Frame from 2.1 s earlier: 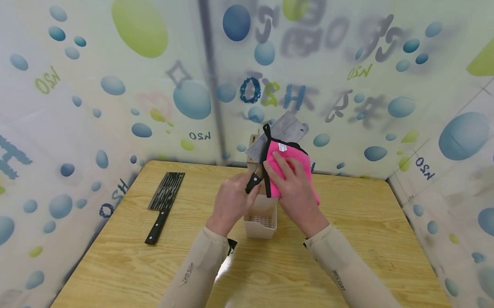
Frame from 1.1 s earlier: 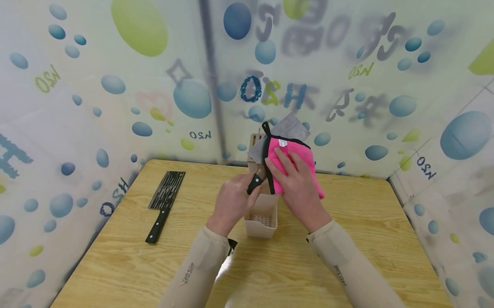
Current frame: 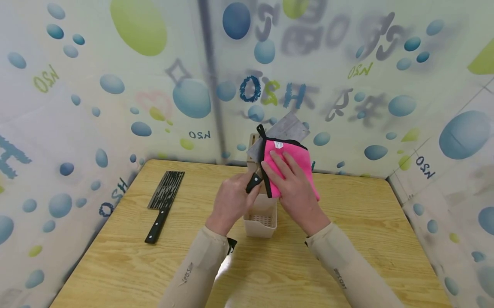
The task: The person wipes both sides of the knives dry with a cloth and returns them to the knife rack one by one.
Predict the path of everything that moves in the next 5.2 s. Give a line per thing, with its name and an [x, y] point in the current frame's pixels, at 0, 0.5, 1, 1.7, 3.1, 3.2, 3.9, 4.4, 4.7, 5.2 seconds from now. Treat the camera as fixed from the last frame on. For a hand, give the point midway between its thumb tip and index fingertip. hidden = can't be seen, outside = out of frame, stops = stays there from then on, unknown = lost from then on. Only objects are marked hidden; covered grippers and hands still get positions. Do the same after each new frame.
pink cloth with black trim: [288, 168] [284, 171] [290, 167] [296, 163] [287, 165] [287, 165] [301, 155] [309, 151] stops
right hand: [268, 171] [261, 175] [267, 169] [277, 165] [262, 166] [262, 165] [281, 156] [291, 152] [295, 151] [291, 155]

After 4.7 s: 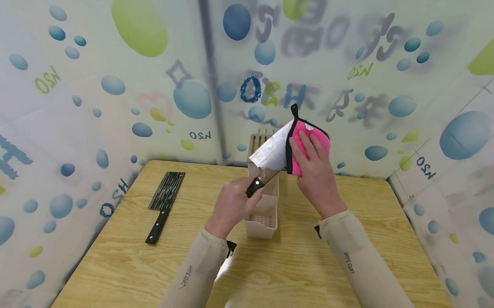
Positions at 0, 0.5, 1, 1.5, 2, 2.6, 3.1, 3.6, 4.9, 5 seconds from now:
pink cloth with black trim: [310, 150] [306, 150] [303, 151] [301, 155] [303, 158] [307, 146] [306, 145] [317, 139] [295, 157] [294, 157]
left hand: [255, 188] [259, 187] [263, 186] [264, 186] [265, 186] [266, 187] [265, 186] [269, 191] [266, 186] [266, 186]
right hand: [295, 151] [291, 155] [288, 157] [285, 162] [284, 165] [296, 150] [300, 149] [310, 142] [282, 160] [282, 162]

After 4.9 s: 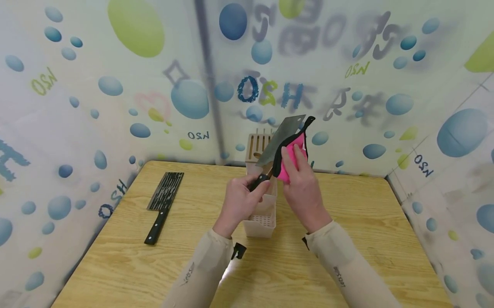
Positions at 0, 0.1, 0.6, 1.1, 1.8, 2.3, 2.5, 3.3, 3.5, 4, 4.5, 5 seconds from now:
pink cloth with black trim: [292, 156] [291, 157] [284, 163] [283, 167] [290, 158] [291, 154] [291, 153] [291, 153] [292, 156] [290, 163] [289, 167] [289, 162]
right hand: [280, 159] [280, 161] [273, 169] [272, 175] [281, 165] [283, 159] [285, 157] [281, 159] [279, 162] [276, 171] [277, 176] [278, 170]

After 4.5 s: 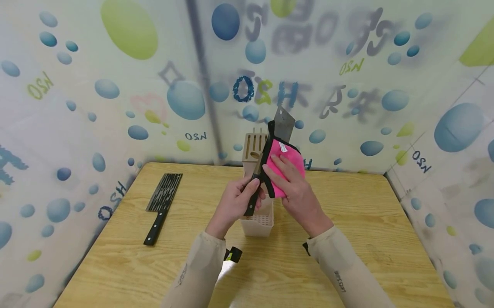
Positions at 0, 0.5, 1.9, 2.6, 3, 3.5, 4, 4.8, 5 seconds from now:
steel cleaver with black handle: [268, 155] [268, 158] [269, 161] [272, 163] [268, 163] [264, 161] [260, 162] [264, 163] [265, 163]
pink cloth with black trim: [284, 166] [284, 161] [287, 141] [289, 129] [286, 130] [284, 137] stops
left hand: [257, 185] [257, 190] [256, 193] [257, 195] [254, 195] stops
right hand: [272, 175] [273, 169] [276, 145] [281, 134] [278, 134] [271, 143] [269, 148] [277, 144] [276, 146]

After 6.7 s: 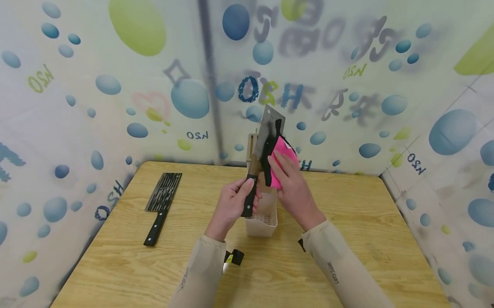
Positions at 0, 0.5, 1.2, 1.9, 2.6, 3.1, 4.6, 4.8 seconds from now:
left hand: [252, 184] [251, 187] [254, 191] [258, 194] [251, 190] stops
right hand: [268, 168] [266, 171] [263, 167] [271, 157] [264, 163] [266, 162] [262, 165] [263, 167]

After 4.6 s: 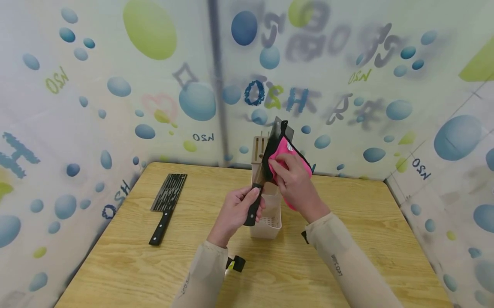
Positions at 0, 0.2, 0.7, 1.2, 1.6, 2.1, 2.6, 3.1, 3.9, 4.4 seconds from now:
steel cleaver with black handle: [268, 163] [268, 162] [269, 163] [269, 161] [264, 160] [258, 156] [251, 156] [247, 155] stops
pink cloth with black trim: [289, 167] [289, 169] [291, 170] [299, 172] [311, 175] [321, 181] [325, 190] [335, 201] [333, 211] [331, 213]
left hand: [257, 194] [257, 193] [257, 193] [252, 192] [248, 190] [243, 185] [236, 184] [233, 179] [232, 174] [233, 167]
right hand: [267, 166] [268, 168] [275, 166] [289, 164] [300, 167] [310, 173] [315, 182] [315, 190] [307, 203] [298, 197]

